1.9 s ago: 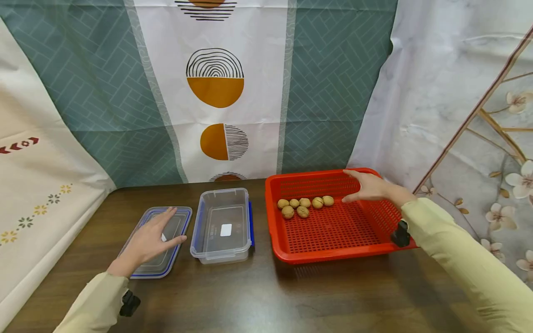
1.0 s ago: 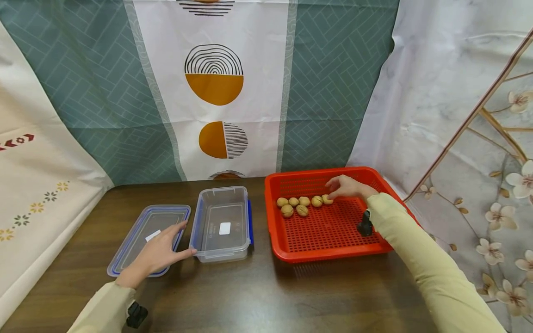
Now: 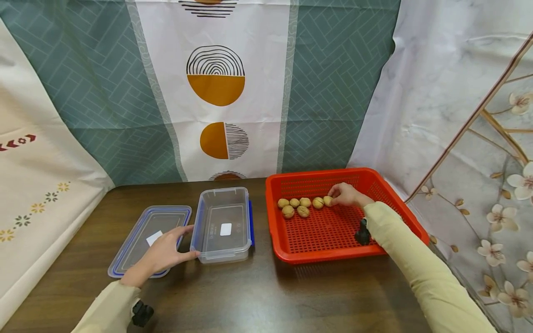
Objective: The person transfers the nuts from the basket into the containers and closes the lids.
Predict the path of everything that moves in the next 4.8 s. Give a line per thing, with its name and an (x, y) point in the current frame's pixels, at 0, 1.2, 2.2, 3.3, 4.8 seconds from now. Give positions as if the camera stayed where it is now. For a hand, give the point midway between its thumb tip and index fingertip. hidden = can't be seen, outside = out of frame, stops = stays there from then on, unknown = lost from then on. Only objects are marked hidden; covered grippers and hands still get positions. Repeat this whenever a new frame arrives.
walnut: (328, 201) (308, 177) (222, 210) (209, 239) (214, 246)
right hand: (327, 201) (307, 178) (220, 211) (207, 240) (206, 211)

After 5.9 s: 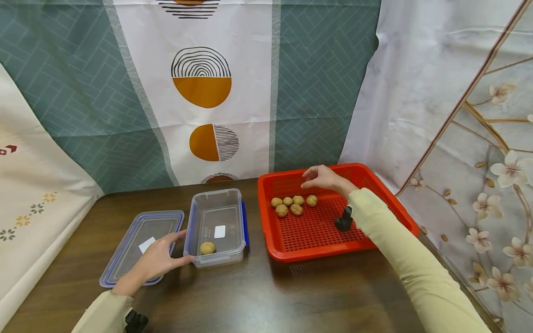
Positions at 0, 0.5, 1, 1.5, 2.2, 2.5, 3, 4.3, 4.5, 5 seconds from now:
walnut: (311, 201) (311, 201) (311, 201) (311, 201) (313, 194) (313, 188) (302, 182) (225, 211) (215, 216) (204, 213)
right hand: (299, 182) (312, 192) (312, 199) (308, 201) (312, 194) (311, 188) (301, 183) (222, 213) (213, 217) (202, 215)

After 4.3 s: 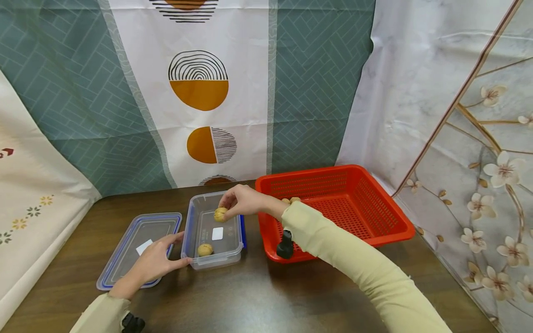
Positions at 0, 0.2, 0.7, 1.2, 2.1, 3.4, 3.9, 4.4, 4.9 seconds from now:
walnut: (221, 215) (211, 219) (200, 216) (201, 232) (206, 238) stops
right hand: (218, 216) (209, 220) (198, 218) (199, 232) (200, 227) (286, 199) (291, 209) stops

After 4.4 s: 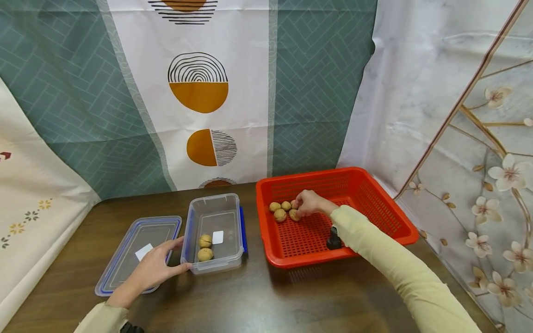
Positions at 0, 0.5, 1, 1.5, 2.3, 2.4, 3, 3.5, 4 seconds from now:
walnut: (294, 215) (295, 215) (295, 201) (287, 191) (226, 200) (219, 205) (200, 228) (206, 226) (206, 232)
right hand: (293, 214) (294, 212) (296, 201) (286, 191) (225, 200) (219, 205) (199, 228) (205, 224) (205, 227)

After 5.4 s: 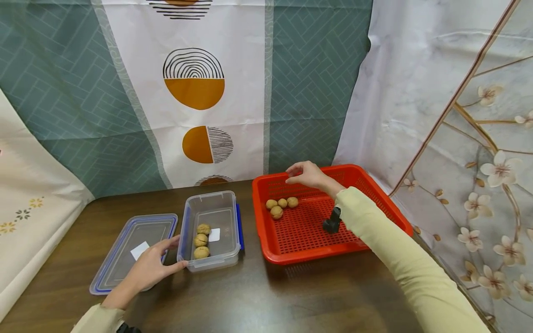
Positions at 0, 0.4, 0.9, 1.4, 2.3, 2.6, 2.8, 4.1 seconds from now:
walnut: (292, 202) (292, 202) (291, 201) (291, 202) (289, 188) (285, 183) (278, 180) (203, 235)
right hand: (284, 177) (293, 189) (291, 202) (290, 202) (288, 189) (283, 183) (277, 181) (201, 235)

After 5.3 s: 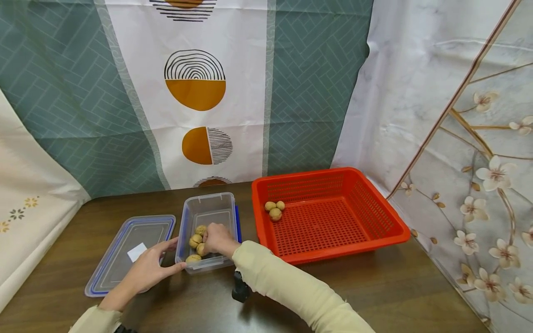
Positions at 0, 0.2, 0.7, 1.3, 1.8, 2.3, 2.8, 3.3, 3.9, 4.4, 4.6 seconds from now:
walnut: (281, 205) (281, 205) (281, 205) (281, 205) (281, 205) (280, 204) (281, 204) (281, 199) (249, 185) (203, 214) (199, 225)
right hand: (202, 251) (200, 250) (218, 202) (277, 190) (283, 206) (280, 206) (279, 206) (279, 199) (249, 186) (204, 215) (200, 226)

